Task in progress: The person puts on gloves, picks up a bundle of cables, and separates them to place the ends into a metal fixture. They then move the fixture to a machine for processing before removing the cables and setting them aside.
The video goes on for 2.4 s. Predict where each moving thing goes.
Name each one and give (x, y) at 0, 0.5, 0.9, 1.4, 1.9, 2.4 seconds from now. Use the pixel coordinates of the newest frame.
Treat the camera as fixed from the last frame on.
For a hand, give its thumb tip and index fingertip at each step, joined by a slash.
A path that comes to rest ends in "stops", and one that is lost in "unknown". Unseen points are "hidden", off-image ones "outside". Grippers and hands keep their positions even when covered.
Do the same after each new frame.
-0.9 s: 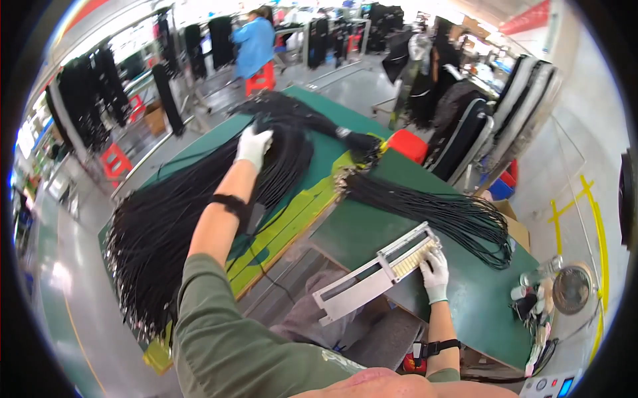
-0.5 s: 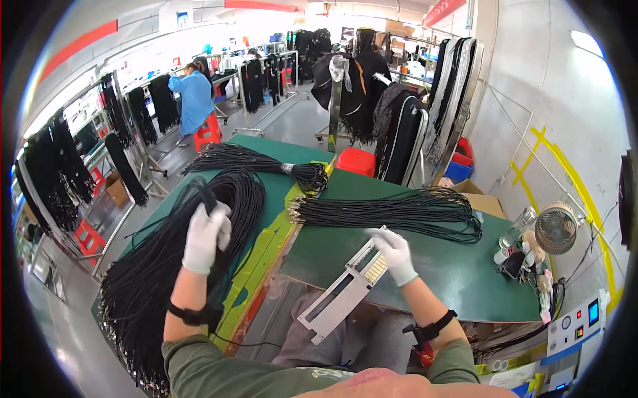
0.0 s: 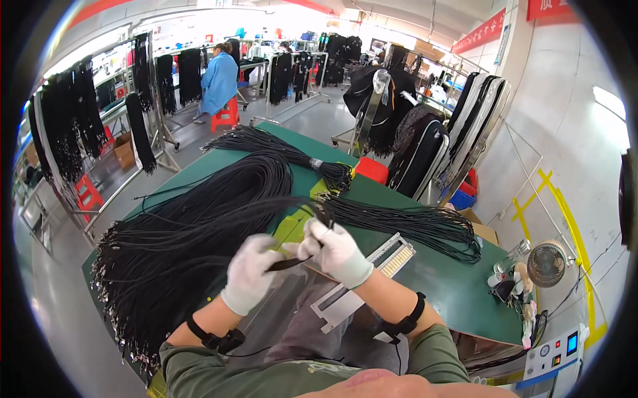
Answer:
small looped bundle of black cables: (299, 207) (310, 216) (319, 242) (422, 284) (466, 305) (459, 304)
left hand: (286, 269)/(282, 258) (201, 228)/(209, 219) (131, 199)/(132, 192) (338, 248)/(340, 245) (400, 286)/(399, 279) (353, 279)/(359, 265)
right hand: (314, 224)/(298, 228) (390, 221)/(371, 228) (436, 236)/(425, 241) (503, 291)/(500, 294) (414, 290)/(419, 277) (411, 282)/(414, 277)

